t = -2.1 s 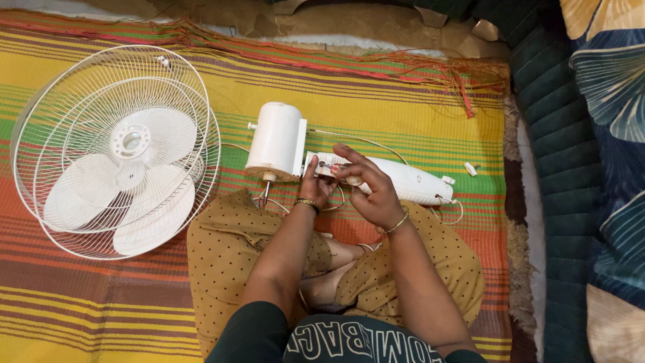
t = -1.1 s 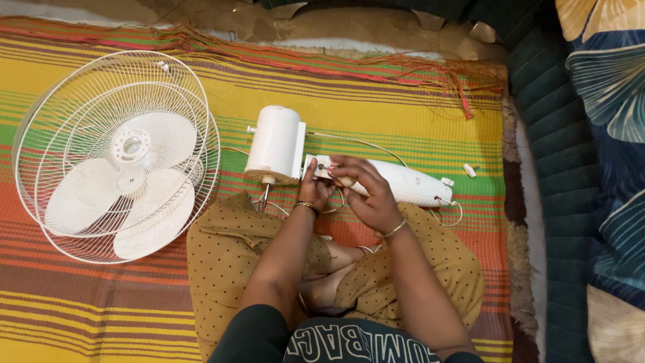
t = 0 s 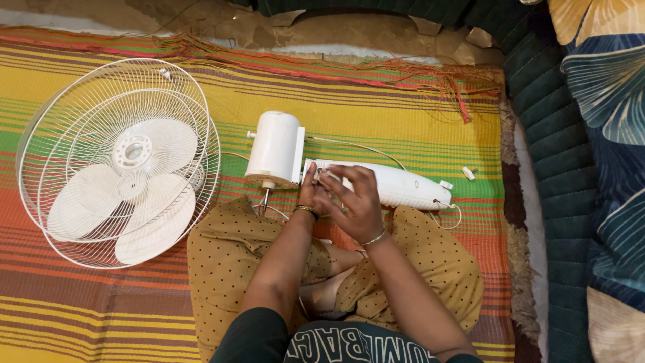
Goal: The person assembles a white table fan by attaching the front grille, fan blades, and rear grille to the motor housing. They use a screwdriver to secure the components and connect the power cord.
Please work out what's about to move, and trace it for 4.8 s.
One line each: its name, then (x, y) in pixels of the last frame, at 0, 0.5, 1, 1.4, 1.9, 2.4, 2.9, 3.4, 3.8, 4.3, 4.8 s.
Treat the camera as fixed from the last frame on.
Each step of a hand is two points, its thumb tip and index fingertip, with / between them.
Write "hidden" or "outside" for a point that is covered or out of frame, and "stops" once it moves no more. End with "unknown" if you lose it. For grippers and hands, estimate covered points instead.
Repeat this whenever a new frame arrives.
screwdriver with red, white and blue handle: (331, 192) (306, 220) (331, 188) (358, 205) (356, 212) (352, 214) (349, 189) (345, 184) (345, 182) (347, 182) (338, 182)
right hand: (322, 197)/(322, 177) (327, 199)/(320, 192) (321, 219)/(323, 208) (341, 216)/(350, 205) (351, 212)/(353, 207) (359, 220)/(366, 209) (363, 200)/(368, 184) (353, 198)/(361, 183) (354, 195)/(362, 182) (355, 194)/(365, 182) (334, 198)/(357, 174)

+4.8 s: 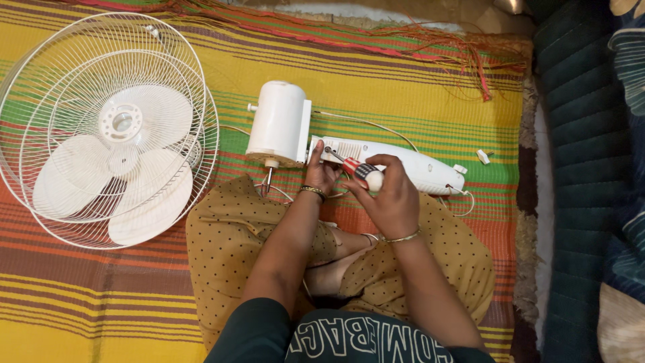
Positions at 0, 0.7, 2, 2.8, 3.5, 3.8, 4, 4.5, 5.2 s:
screwdriver with red, white and blue handle: (353, 166) (350, 156) (351, 156) (356, 162) (355, 164) (352, 164) (342, 174) (350, 164) (342, 164)
right hand: (347, 183)/(375, 158) (362, 180)/(359, 158) (362, 174)/(364, 155) (354, 177)/(365, 156) (364, 172)/(377, 159) (348, 177)/(367, 160) (347, 200)/(349, 192) (339, 179)/(375, 158) (333, 187)/(356, 162)

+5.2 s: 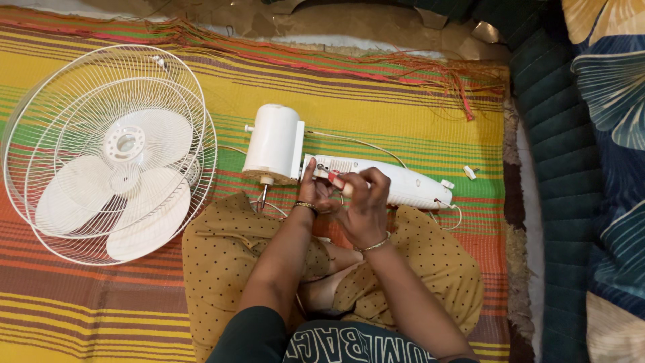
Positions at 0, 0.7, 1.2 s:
right hand: (326, 200)/(346, 177) (338, 192)/(341, 166) (347, 191)/(344, 172)

